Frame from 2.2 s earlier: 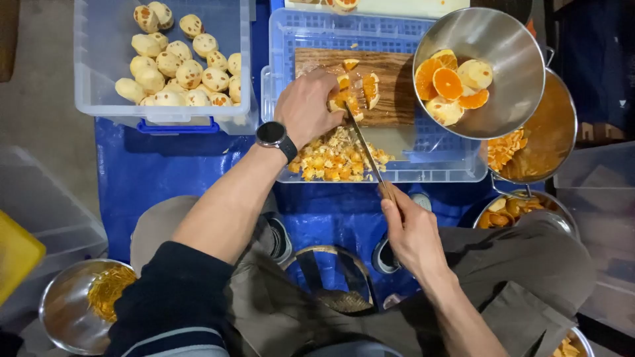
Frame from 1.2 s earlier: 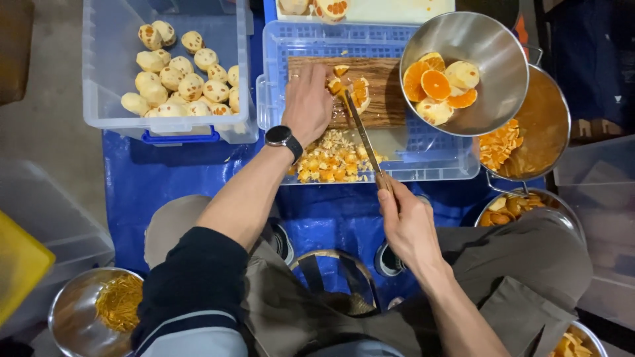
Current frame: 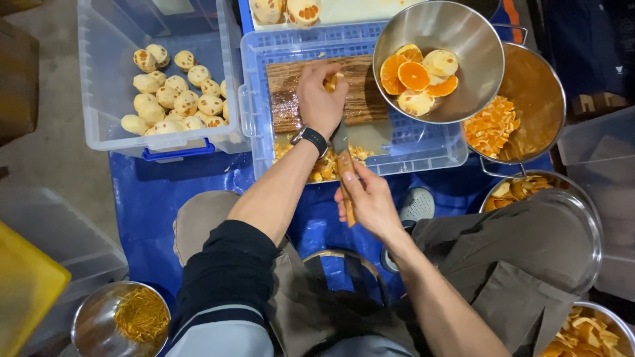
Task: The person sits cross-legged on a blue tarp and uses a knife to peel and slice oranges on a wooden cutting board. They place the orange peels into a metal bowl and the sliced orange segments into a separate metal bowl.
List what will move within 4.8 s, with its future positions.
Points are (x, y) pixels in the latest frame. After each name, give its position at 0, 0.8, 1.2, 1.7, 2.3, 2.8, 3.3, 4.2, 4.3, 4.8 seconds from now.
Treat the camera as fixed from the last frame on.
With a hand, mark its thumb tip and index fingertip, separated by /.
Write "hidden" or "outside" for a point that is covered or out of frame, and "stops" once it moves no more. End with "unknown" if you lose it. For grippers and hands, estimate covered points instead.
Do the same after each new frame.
kitchen knife with wooden handle: (342, 154) (581, 126) (573, 144) (566, 102) (574, 96) (447, 94) (338, 132) (344, 153) (349, 160) (336, 139)
bunch of chopped orange pieces: (332, 82) (613, 22) hidden hidden hidden hidden hidden hidden hidden hidden
round orange slice: (414, 75) (414, 75) (414, 75) hidden hidden (312, 96) stops
right hand: (347, 173)/(338, 160) (583, 142)/(560, 130) (579, 160)/(570, 156) (563, 142)/(567, 120) (567, 134)/(564, 116) (454, 150)/(458, 129) (356, 162)/(351, 168) (360, 185)/(360, 201) (368, 193)/(365, 203) (350, 167)/(351, 195)

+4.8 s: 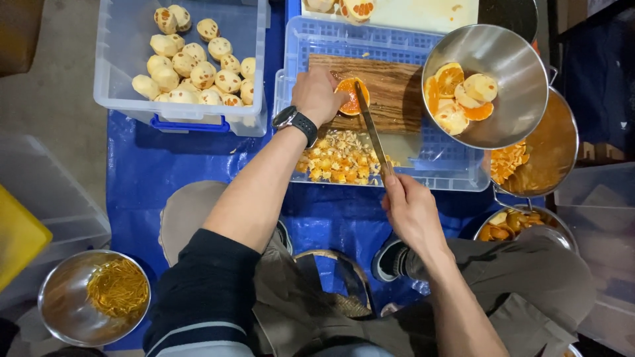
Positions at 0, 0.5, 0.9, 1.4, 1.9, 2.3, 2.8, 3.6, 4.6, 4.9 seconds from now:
kitchen knife with wooden handle: (377, 145) (384, 170) (365, 142) (366, 147) (404, 183) (399, 151) (397, 149) (398, 142) (376, 119) (380, 153)
round orange slice: (352, 96) (352, 97) (353, 96) (354, 97) (359, 101) (366, 102) stops
left hand: (347, 100)/(337, 93) (348, 95)/(332, 96) (339, 93)/(333, 98) (336, 95)/(335, 95) (341, 103)/(374, 87) (364, 129)/(357, 92) (364, 122)/(363, 93) (363, 120)/(365, 97) (363, 110)/(360, 100) (362, 112)/(359, 101)
right hand: (388, 176)/(382, 204) (396, 199)/(386, 217) (377, 174)/(372, 196) (375, 172)/(374, 200) (416, 218)/(412, 246) (406, 185)/(395, 199) (404, 178)/(395, 186) (405, 174)/(396, 181) (379, 146)/(373, 154) (386, 186)/(382, 195)

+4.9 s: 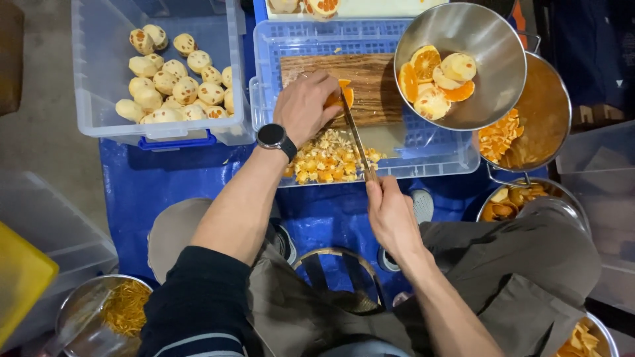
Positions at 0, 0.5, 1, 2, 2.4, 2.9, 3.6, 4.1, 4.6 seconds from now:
kitchen knife with wooden handle: (359, 147) (368, 164) (369, 135) (354, 152) (362, 172) (384, 152) (405, 154) (412, 173) (391, 169)
round orange slice: (340, 94) (341, 96) (345, 94) (344, 94) (342, 93) (340, 95) (372, 90) stops
left hand: (339, 107)/(334, 96) (340, 109)/(334, 97) (339, 112)/(333, 96) (329, 107)/(325, 101) (328, 111)/(323, 102) (326, 117)/(319, 91) (322, 83)/(330, 74) (416, 59)/(422, 50) (433, 65)/(433, 66)
right hand: (368, 180)/(368, 188) (374, 194)/(376, 201) (375, 167)/(374, 175) (359, 176)/(363, 183) (368, 201)/(370, 206) (394, 188)/(394, 194) (419, 185)/(415, 189) (423, 193)/(417, 194) (404, 187)/(401, 196)

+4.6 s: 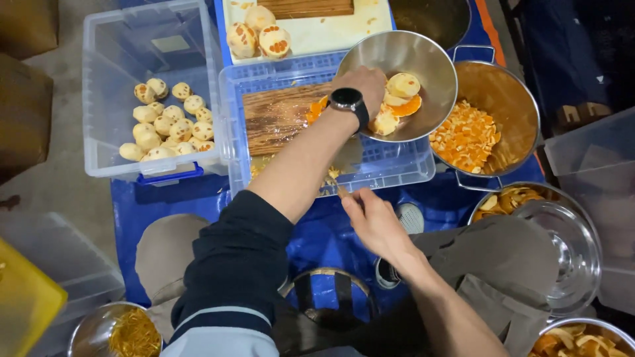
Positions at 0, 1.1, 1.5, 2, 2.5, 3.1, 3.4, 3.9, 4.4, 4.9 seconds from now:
kitchen knife with wooden handle: (335, 183) (307, 161) (302, 166) (296, 162) (297, 168) (286, 169) (272, 150) (299, 188) (334, 196) (316, 162)
large round orange slice: hidden (280, 125) (282, 127) (282, 127) (283, 126) (288, 126) (289, 126) (285, 126) (292, 130) (290, 128)
left hand: (369, 88)/(372, 88) (276, 122)/(263, 118) (280, 131)/(265, 124) (280, 129)/(266, 126) (280, 131)/(264, 127) (271, 129)/(268, 125) (270, 130)/(268, 126) (270, 131)/(263, 127) (274, 139)/(291, 125) (289, 149)/(281, 122)
right hand: (346, 199)/(349, 208) (322, 190)/(322, 196) (314, 194)/(317, 201) (306, 189)/(312, 197) (303, 195)/(315, 205) (294, 197)/(304, 203) (277, 173)/(290, 180) (310, 219)/(320, 226) (346, 226)/(350, 236) (326, 184)/(332, 192)

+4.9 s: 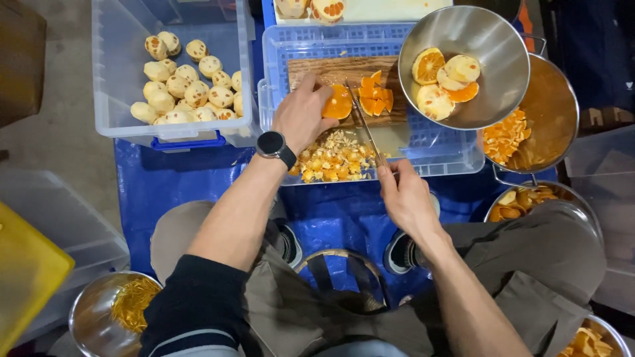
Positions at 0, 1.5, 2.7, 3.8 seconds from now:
kitchen knife with wooden handle: (372, 142) (360, 146) (345, 133) (403, 139)
large round orange slice: (336, 102) (341, 101) (337, 98) (358, 99)
left hand: (336, 125)/(331, 95) (339, 115)/(335, 98) (328, 118)/(321, 103) (350, 80)/(349, 67)
right hand: (383, 167)/(384, 176) (365, 172)/(367, 182) (348, 158)/(353, 164) (403, 171)/(410, 171)

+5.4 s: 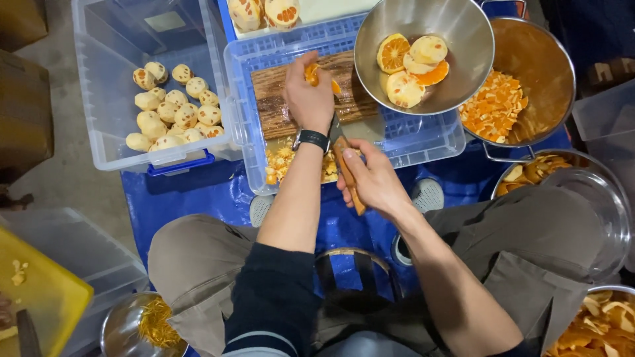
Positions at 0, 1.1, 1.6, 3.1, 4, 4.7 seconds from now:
kitchen knife with wooden handle: (338, 144) (591, 107) (540, 118) (400, 129) (581, 130) (604, 86)
round orange slice: (325, 81) (611, 16) hidden hidden hidden hidden
large round orange slice: (314, 75) (595, 7) hidden hidden hidden hidden
orange slice with pale pith: (428, 50) (428, 50) (428, 50) (428, 50) (428, 50) (422, 17)
small orange chunk: hidden (318, 100) (318, 100) (349, 53) hidden hidden
right hand: (347, 150)/(340, 146) (587, 119)/(575, 112) (541, 127)/(538, 136) (422, 166)/(414, 170) (593, 152)/(576, 162) (595, 121)/(590, 126)

